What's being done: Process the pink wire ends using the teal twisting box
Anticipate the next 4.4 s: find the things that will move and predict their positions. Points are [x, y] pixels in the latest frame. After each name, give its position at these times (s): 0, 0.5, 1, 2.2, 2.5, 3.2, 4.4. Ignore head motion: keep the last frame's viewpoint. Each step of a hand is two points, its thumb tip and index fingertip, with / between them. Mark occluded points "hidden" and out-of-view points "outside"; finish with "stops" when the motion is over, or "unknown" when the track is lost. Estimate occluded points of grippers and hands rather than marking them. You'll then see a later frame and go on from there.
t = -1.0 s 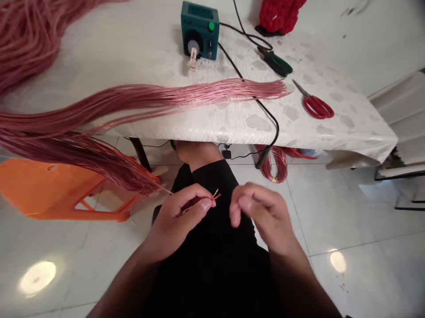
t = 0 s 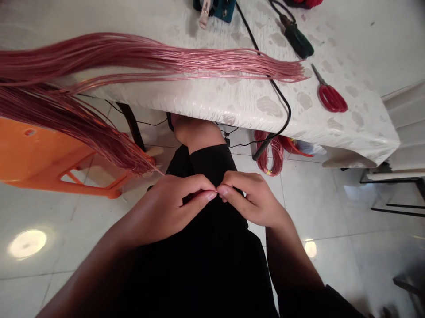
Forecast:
left hand: [212, 193]/[215, 197] [207, 189]/[210, 194] [208, 192]/[213, 202] [216, 206]/[220, 216] [214, 205]/[210, 217] [208, 199]/[214, 207] [208, 194]/[212, 202]
right hand: [219, 190]/[223, 201] [228, 180]/[222, 193] [220, 190]/[219, 208] [231, 192]/[236, 219] [216, 202]/[225, 220] [225, 197]/[229, 218] [214, 188]/[221, 211]

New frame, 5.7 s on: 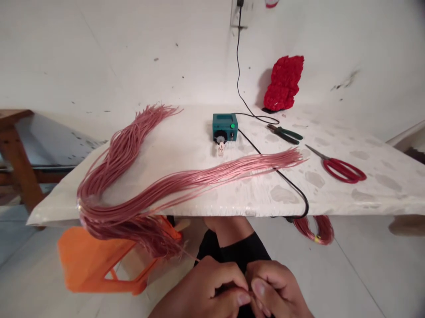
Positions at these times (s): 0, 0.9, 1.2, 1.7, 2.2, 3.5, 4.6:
single pink wire: [193, 257] [196, 153] [193, 153] [194, 154] [194, 157] stops
left hand: [247, 302]/[244, 306] [211, 128]/[208, 135] [207, 130]/[203, 137] [207, 132]/[204, 138] [208, 135]/[205, 140] [211, 134]/[209, 139] [210, 134]/[210, 140]
right hand: [253, 280]/[265, 310] [229, 126]/[228, 124] [230, 125]/[228, 124] stops

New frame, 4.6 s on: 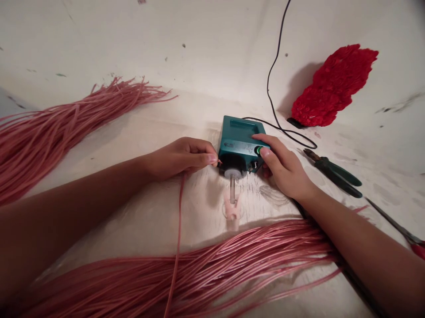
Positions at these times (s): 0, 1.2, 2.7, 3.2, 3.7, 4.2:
single pink wire: [181, 205] [181, 203] [181, 203] [158, 274] hidden hidden
left hand: [216, 158]/[215, 168] [216, 159]/[215, 168] [219, 159]/[214, 168] [233, 183]/[222, 199] unknown
right hand: [262, 149]/[253, 139] [263, 149]/[253, 138] [261, 149]/[252, 141] [263, 146]/[250, 141] [331, 251]/[294, 231] [326, 309]/[302, 293]

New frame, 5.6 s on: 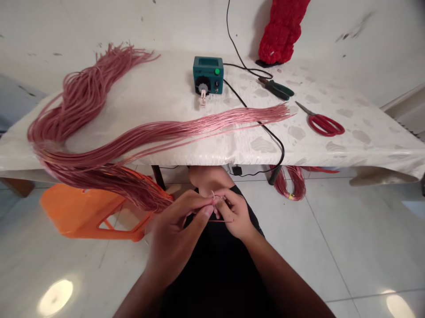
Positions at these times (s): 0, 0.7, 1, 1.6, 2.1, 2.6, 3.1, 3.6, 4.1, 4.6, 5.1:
single pink wire: [214, 220] [196, 255] [195, 238] [196, 262] [200, 269] [195, 264] [193, 232] [210, 194] [219, 217] [218, 212] [221, 216]
left hand: [210, 207]/[219, 206] [200, 199]/[205, 197] [189, 189]/[192, 190] [207, 209]/[211, 215] [215, 220]/[219, 223] [203, 207]/[207, 210] [189, 183]/[195, 189] [213, 225]/[224, 216] [213, 216]/[220, 199] [212, 216]/[210, 195] [219, 218]/[225, 211]
right hand: [214, 197]/[211, 202] [225, 213]/[216, 211] [208, 238]/[198, 226] [233, 215]/[222, 205] [230, 221]/[219, 201] [235, 221]/[224, 204] [200, 236]/[191, 223] [217, 217]/[204, 227] [226, 211]/[214, 208] [234, 210]/[224, 202] [231, 216]/[227, 218]

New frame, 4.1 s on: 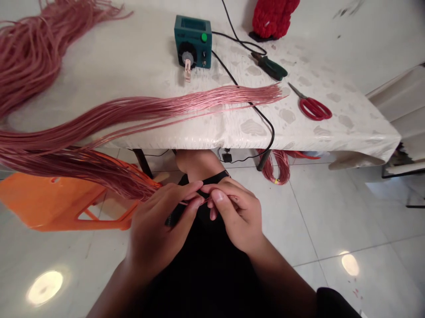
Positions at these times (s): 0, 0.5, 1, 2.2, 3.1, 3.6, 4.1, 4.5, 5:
single pink wire: [205, 201] [204, 196] [208, 200] [218, 206] [217, 204] [223, 208] [223, 209] [220, 206] [200, 183]
left hand: [199, 200]/[206, 183] [198, 201]/[195, 179] [205, 203]/[211, 195] [210, 206]/[214, 209] [206, 205]/[208, 211] [209, 210]/[215, 217] [209, 210]/[217, 218] [207, 208]/[214, 215] [192, 182]/[196, 193]
right hand: [213, 195]/[199, 192] [221, 193]/[210, 186] [218, 200]/[213, 202] [220, 202]/[225, 215] [230, 194]/[222, 210] [226, 195]/[230, 224] [225, 198]/[229, 228] [231, 194]/[227, 221] [245, 183]/[236, 205]

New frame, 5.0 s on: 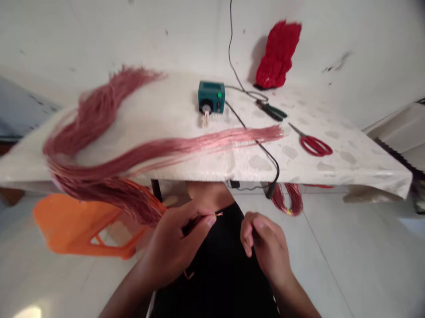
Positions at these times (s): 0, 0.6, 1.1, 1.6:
single pink wire: [216, 216] [151, 141] [163, 136] [164, 137]
left hand: [209, 214]/[212, 224] [172, 87]/[170, 96] [193, 103]/[191, 110] [193, 105]/[192, 110]
right hand: [255, 217]/[247, 239] [240, 162]/[237, 184] [218, 92]/[216, 92] [217, 96]/[215, 93]

